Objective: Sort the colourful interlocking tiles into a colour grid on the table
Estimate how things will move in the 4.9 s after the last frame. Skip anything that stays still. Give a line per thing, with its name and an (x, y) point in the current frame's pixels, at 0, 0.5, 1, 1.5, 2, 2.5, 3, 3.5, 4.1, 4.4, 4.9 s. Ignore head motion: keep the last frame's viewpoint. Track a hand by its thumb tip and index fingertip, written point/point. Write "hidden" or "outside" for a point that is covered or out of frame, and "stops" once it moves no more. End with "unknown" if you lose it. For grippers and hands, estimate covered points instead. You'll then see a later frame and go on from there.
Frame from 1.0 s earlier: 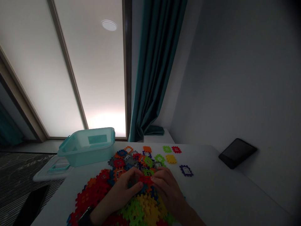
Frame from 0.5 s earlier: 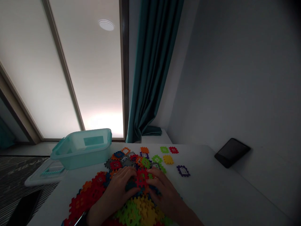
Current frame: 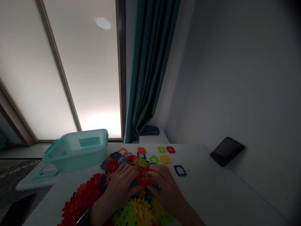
red window tile: (145, 176) (153, 171) (170, 155) (171, 149) stops
left hand: (144, 186)/(140, 180) (150, 180)/(148, 173) (146, 178)/(152, 175) (146, 178)/(153, 177) (146, 177)/(152, 179) (145, 178)/(151, 180) (145, 178)/(150, 181) (145, 177)/(149, 180) (137, 171)/(140, 172) (131, 175)/(134, 177) (128, 179)/(133, 180)
right hand: (149, 184)/(147, 177) (156, 179)/(153, 172) (172, 160)/(170, 156) (174, 152)/(171, 149) (173, 152)/(170, 149) (173, 152)/(170, 150) (173, 153)/(170, 150) (174, 153)/(170, 149) (156, 160)/(152, 158) (159, 162)/(153, 160) (159, 162)/(152, 160)

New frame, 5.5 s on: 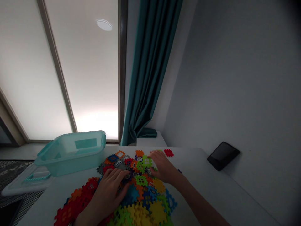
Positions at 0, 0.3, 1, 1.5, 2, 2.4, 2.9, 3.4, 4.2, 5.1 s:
lime green window tile: (147, 162) (133, 187) (134, 189) (136, 186) (132, 183) (134, 189) (137, 180) (135, 181) (136, 188) (133, 187)
left hand: (126, 183)/(130, 175) (130, 193)/(133, 176) (132, 198)/(133, 181) (129, 186)/(129, 190) (128, 178)/(126, 182) (131, 184)/(130, 185) (131, 195)/(131, 177) (130, 191)/(130, 175) (132, 185)/(123, 200) (131, 198)/(128, 185)
right hand: (152, 169)/(146, 160) (143, 195)/(134, 185) (144, 198)/(137, 192) (143, 191)/(142, 194) (144, 191)/(139, 183) (144, 191)/(137, 189) (145, 191)/(140, 190) (146, 190)/(140, 188) (143, 182)/(141, 188) (145, 192)/(139, 195)

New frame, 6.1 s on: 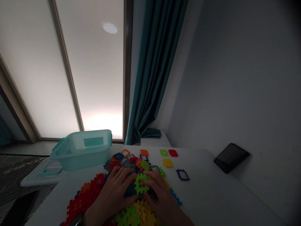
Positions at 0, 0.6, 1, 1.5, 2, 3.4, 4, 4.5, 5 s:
lime green window tile: (142, 183) (148, 178) (160, 170) (162, 154) (165, 151) stops
left hand: (137, 193)/(137, 178) (142, 187)/(147, 170) (152, 176)/(161, 164) (159, 159)/(161, 153) (164, 153)/(164, 149) (162, 156)/(162, 151) (155, 163)/(156, 159) (134, 174)/(136, 173) (120, 179)/(122, 180)
right hand: (149, 193)/(143, 187) (156, 188)/(151, 183) (165, 179)/(160, 174) (182, 167)/(178, 159) (186, 166)/(182, 160) (186, 168)/(182, 161) (175, 172)/(171, 166) (158, 182)/(152, 177) (142, 186)/(135, 181)

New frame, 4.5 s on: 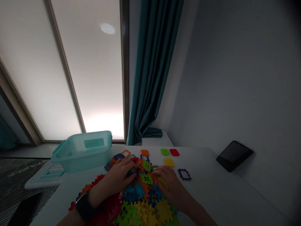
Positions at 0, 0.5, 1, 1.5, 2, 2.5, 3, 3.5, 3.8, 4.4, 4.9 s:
red window tile: hidden hidden hidden hidden (97, 193) (117, 181) (135, 180) (140, 188) (138, 185) (140, 191) (136, 183)
left hand: (134, 175)/(136, 173) (120, 181)/(122, 182) (104, 197)/(108, 186) (100, 190)/(106, 184) (97, 188)/(105, 184) (116, 171)/(120, 169) (132, 174)/(130, 172) (134, 197)/(135, 184) (131, 189)/(133, 190) (132, 200)/(138, 181) (132, 192)/(133, 176)
right hand: (158, 182)/(153, 177) (142, 187)/(135, 182) (143, 187)/(137, 185) (143, 188)/(138, 186) (143, 188)/(138, 186) (143, 188)/(138, 186) (142, 192)/(138, 182) (149, 186)/(143, 186) (146, 187)/(141, 186) (145, 185)/(139, 182) (148, 190)/(139, 182)

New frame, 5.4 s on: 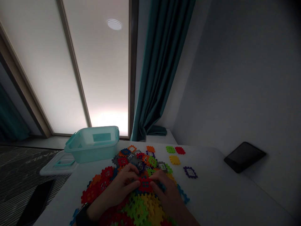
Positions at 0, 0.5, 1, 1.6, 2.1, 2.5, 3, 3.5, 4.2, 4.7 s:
red window tile: (145, 185) (146, 184) (145, 180) (146, 179) (155, 169) (151, 177) (167, 172) (183, 170) (185, 151) (181, 150)
left hand: (141, 182)/(139, 188) (141, 179)/(137, 191) (142, 189)/(140, 179) (145, 192)/(141, 176) (136, 175)/(138, 175) (144, 190)/(144, 173) (159, 181)/(162, 169) (175, 177)/(176, 168) (173, 180)/(176, 175) (172, 178)/(177, 173)
right hand: (152, 181)/(149, 184) (151, 179)/(148, 182) (155, 186)/(148, 186) (151, 187)/(148, 184) (160, 175)/(157, 171) (156, 185)/(153, 180) (171, 182)/(167, 172) (184, 179)/(180, 169) (187, 156)/(184, 151) (180, 151)/(181, 147)

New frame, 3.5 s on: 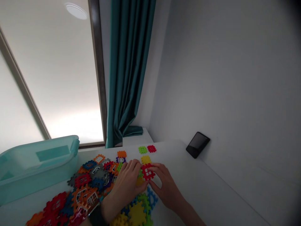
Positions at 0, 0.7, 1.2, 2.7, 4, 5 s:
red window tile: (148, 172) (154, 149) (152, 148) stops
solid yellow tile: hidden (141, 183) (141, 183) (141, 183) (140, 181) (104, 195)
left hand: (143, 180)/(143, 171) (142, 184)/(145, 177) (141, 182)/(145, 175) (136, 181)/(139, 174) (111, 199)/(119, 193) (92, 211)/(100, 186)
right hand: (151, 180)/(147, 171) (156, 153)/(154, 149) (152, 149)/(152, 145) (149, 159)/(145, 155) (148, 190)/(138, 181) (115, 204)/(107, 201)

